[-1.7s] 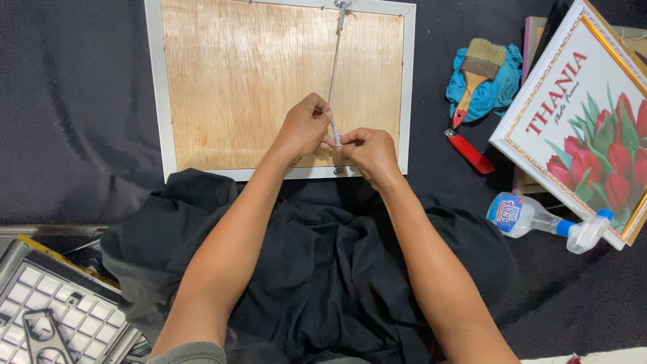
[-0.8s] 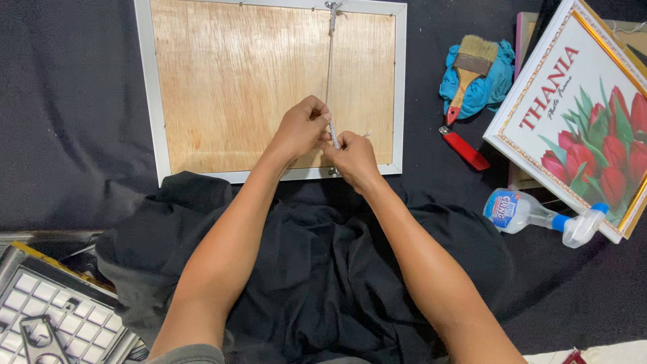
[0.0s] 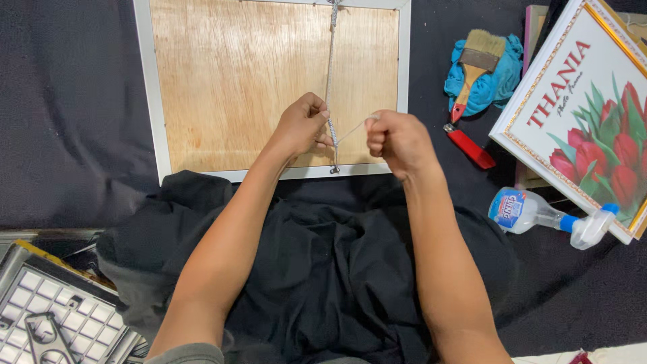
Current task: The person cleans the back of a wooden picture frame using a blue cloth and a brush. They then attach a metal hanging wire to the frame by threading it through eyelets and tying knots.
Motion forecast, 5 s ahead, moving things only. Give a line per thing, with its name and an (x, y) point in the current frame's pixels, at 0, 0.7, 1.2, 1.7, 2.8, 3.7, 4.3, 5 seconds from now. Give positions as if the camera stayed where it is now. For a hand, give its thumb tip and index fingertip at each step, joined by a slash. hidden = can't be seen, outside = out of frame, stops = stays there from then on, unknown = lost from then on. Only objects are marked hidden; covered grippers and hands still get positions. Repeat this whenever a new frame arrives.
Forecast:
right hand: (371, 123)/(374, 131) (343, 147)/(345, 140) (338, 145)/(338, 144) (327, 157)/(334, 156) (339, 153)/(344, 151) (342, 146)/(343, 148) (328, 160)/(335, 158) (331, 161)/(341, 161)

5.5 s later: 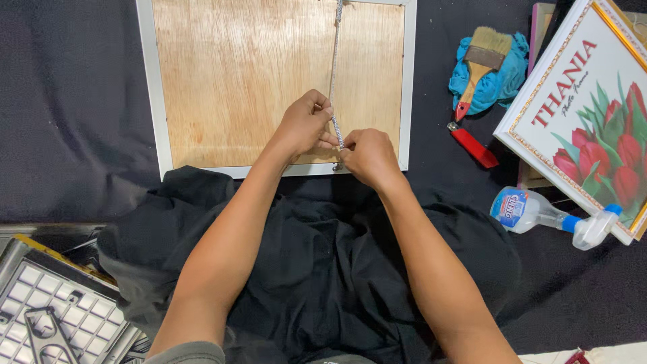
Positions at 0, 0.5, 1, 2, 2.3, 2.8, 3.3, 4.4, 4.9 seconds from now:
right hand: (344, 152)/(346, 148) (354, 144)/(352, 145) (359, 143)/(359, 144) (330, 159)/(347, 158) (349, 149)/(350, 152) (346, 149)/(348, 149) (334, 158)/(343, 161) (326, 153)/(331, 155) (329, 149)/(334, 150)

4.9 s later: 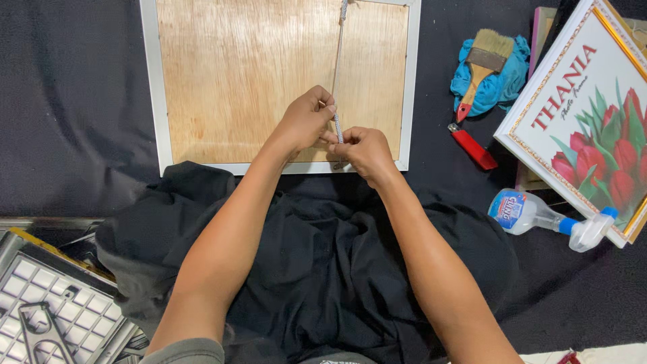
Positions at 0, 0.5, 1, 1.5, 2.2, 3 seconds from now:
left hand: (334, 107)/(333, 109) (334, 108)/(333, 109) (335, 108)/(334, 109) (338, 105)/(337, 106) (340, 100)/(339, 101) (344, 99)/(344, 99)
right hand: (330, 148)/(335, 149) (326, 146)/(332, 155) (335, 151)/(340, 152) (349, 145)/(352, 145) (335, 148)/(345, 150) (357, 151)/(357, 153)

